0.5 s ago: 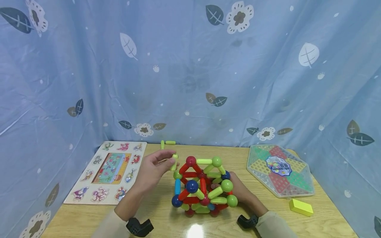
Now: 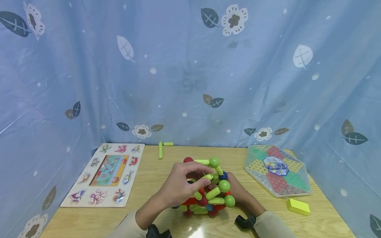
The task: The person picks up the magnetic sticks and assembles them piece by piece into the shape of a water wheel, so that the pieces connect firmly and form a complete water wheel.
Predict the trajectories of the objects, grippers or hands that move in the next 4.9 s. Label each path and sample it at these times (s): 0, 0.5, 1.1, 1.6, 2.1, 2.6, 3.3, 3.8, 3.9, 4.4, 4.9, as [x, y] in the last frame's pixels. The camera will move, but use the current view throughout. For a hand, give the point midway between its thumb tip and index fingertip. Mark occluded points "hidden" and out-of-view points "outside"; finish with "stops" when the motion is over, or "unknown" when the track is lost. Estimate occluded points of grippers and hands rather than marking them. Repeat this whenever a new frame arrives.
colorful magnetic ball-and-stick wheel: [204, 189] [202, 189] [203, 190] [202, 192] [199, 193] [197, 195] [191, 192] [173, 198] [170, 198] [166, 197] [165, 198]
lime green magnetic stick: [207, 178] [204, 185] [204, 186] [199, 188] [194, 191] [191, 192] [189, 189] [171, 198] [169, 199] [164, 198] [165, 198]
left hand: [213, 178] [211, 187] [210, 188] [205, 190] [196, 191] [192, 193] [176, 168] [159, 183] [156, 184] [150, 185] [151, 185]
right hand: [211, 185] [217, 181] [221, 188] [214, 193] [210, 198] [213, 197] [219, 188] [197, 164] [192, 157] [173, 144] [170, 146]

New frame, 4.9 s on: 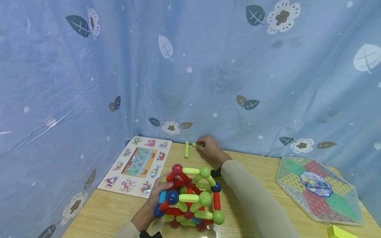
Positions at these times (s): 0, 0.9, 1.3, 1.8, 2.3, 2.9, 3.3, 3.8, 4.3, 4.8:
colorful magnetic ball-and-stick wheel: [189, 198] [197, 195] [209, 191] [218, 189] [220, 189] [224, 189] [224, 190] [224, 190] [221, 189] [220, 189]
lime green magnetic stick: [189, 198] [196, 194] [210, 188] [220, 185] [225, 185] stops
lime green magnetic stick: [195, 145] [220, 164] [249, 185] [250, 198] [250, 197] [249, 198] hidden hidden hidden hidden
left hand: [176, 183] [183, 179] [196, 175] [205, 173] [202, 159] [245, 193] [246, 195] [240, 189] [194, 164] [199, 170]
right hand: [196, 146] [219, 166] [249, 184] [250, 196] [248, 197] stops

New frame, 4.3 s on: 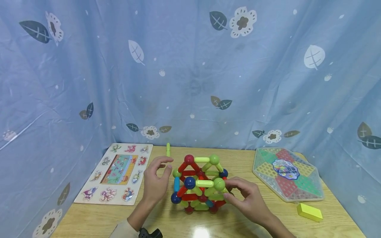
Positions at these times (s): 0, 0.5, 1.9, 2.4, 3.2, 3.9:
lime green magnetic stick: [168, 154] [168, 154] [168, 154] [168, 153] [168, 153] [160, 165]
lime green magnetic stick: [168, 147] [168, 147] [168, 147] [168, 147] [169, 147] [167, 158]
left hand: [174, 164] [180, 170] [184, 168] [167, 152] [169, 152] [169, 163]

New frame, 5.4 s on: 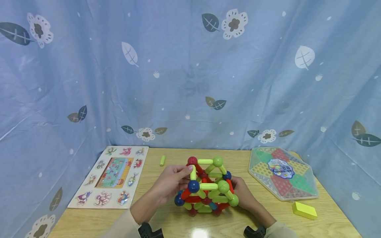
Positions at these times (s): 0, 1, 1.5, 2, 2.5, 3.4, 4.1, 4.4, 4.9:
colorful magnetic ball-and-stick wheel: [205, 187] [205, 187] [205, 187] [205, 187] [206, 187] [201, 192] stops
lime green magnetic stick: [209, 186] [209, 187] [209, 187] [209, 187] [209, 187] [208, 193] stops
lime green magnetic stick: [193, 173] [193, 173] [193, 173] [193, 173] [193, 173] [189, 182] [188, 185] [188, 185] [189, 181]
lime green magnetic stick: [163, 160] [163, 160] [162, 160] [170, 161] [193, 157] hidden [219, 171] [223, 172] [226, 172]
left hand: [195, 171] [157, 161] [160, 160] [170, 164] [192, 160] [200, 173] [181, 174] [182, 185] [186, 181]
right hand: [220, 187] [219, 187] [219, 187] [219, 187] [220, 171] [209, 175] [220, 174] [224, 174] [228, 175]

